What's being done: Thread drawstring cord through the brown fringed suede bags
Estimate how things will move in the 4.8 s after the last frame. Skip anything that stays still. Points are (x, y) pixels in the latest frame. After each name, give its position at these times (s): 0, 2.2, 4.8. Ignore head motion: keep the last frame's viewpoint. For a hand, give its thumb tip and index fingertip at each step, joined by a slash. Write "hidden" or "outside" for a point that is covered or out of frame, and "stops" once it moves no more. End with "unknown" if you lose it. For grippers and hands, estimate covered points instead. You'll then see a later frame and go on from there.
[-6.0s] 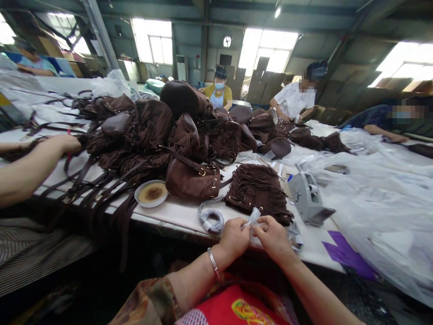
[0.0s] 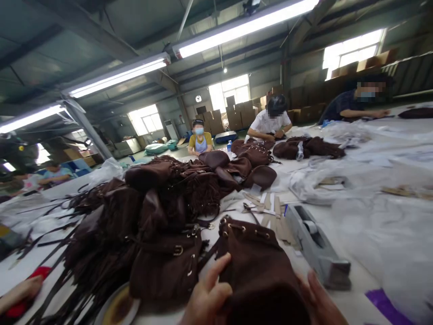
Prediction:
brown fringed suede bag: (260, 275) (249, 260) (243, 227)
long strap in clear plastic sleeve: hidden (218, 322) outside
left hand: (228, 294)/(233, 300) outside outside
right hand: (289, 287)/(271, 272) outside/(274, 299) unknown

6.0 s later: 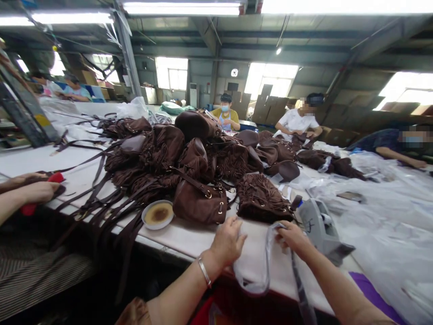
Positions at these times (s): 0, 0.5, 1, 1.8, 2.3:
long strap in clear plastic sleeve: (269, 251) outside (241, 312) outside (276, 304)
left hand: (246, 237)/(245, 224) (251, 324)/(252, 324) (195, 281)/(196, 291) outside (277, 315)/outside
right hand: (277, 229)/(272, 229) outside outside outside (305, 301)/(297, 290)

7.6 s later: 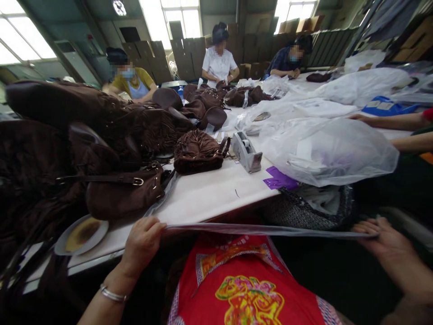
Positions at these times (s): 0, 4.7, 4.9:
long strap in clear plastic sleeve: (230, 228) (213, 228) (217, 216)
left hand: (162, 226)/(166, 228) (207, 240)/(207, 228) unknown
right hand: (378, 219)/(378, 228) (233, 213)/(232, 219) (226, 210)/(225, 215)

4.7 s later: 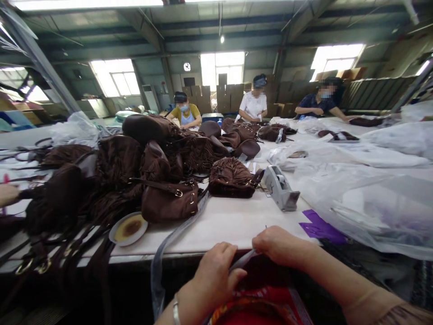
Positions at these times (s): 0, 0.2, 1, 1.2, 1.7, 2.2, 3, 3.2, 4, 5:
long strap in clear plastic sleeve: (242, 259) (247, 248) (249, 239) (245, 235) (244, 235) (200, 282) (175, 244) (181, 240) (249, 217) (247, 213)
right hand: (265, 250)/(263, 256) (258, 244)/(256, 249) (251, 227)/(247, 229) (252, 229)/(245, 228) (253, 227)/(247, 234) (245, 224)/(240, 221) unknown

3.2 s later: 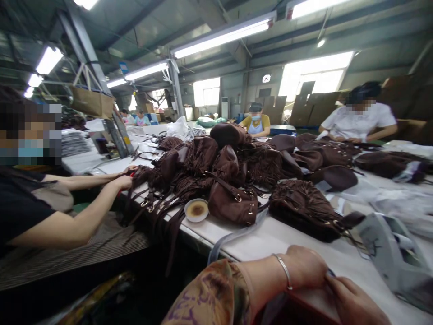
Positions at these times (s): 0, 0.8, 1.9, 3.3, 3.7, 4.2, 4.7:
long strap in clear plastic sleeve: (230, 238) (320, 260) (318, 255) (234, 236) (317, 257) (312, 261) (314, 257)
left hand: (325, 282)/(316, 278) (317, 266)/(311, 268) (324, 271)/(324, 270) (317, 282)/(321, 285) (315, 266)/(315, 267) (304, 262)/(302, 261) (317, 276)/(312, 267)
right hand: (333, 292)/(317, 277) (333, 273)/(317, 267) (325, 261)/(319, 262) (300, 243)/(300, 241) (321, 256)/(322, 264) (317, 262)/(318, 266) (322, 262)/(318, 265)

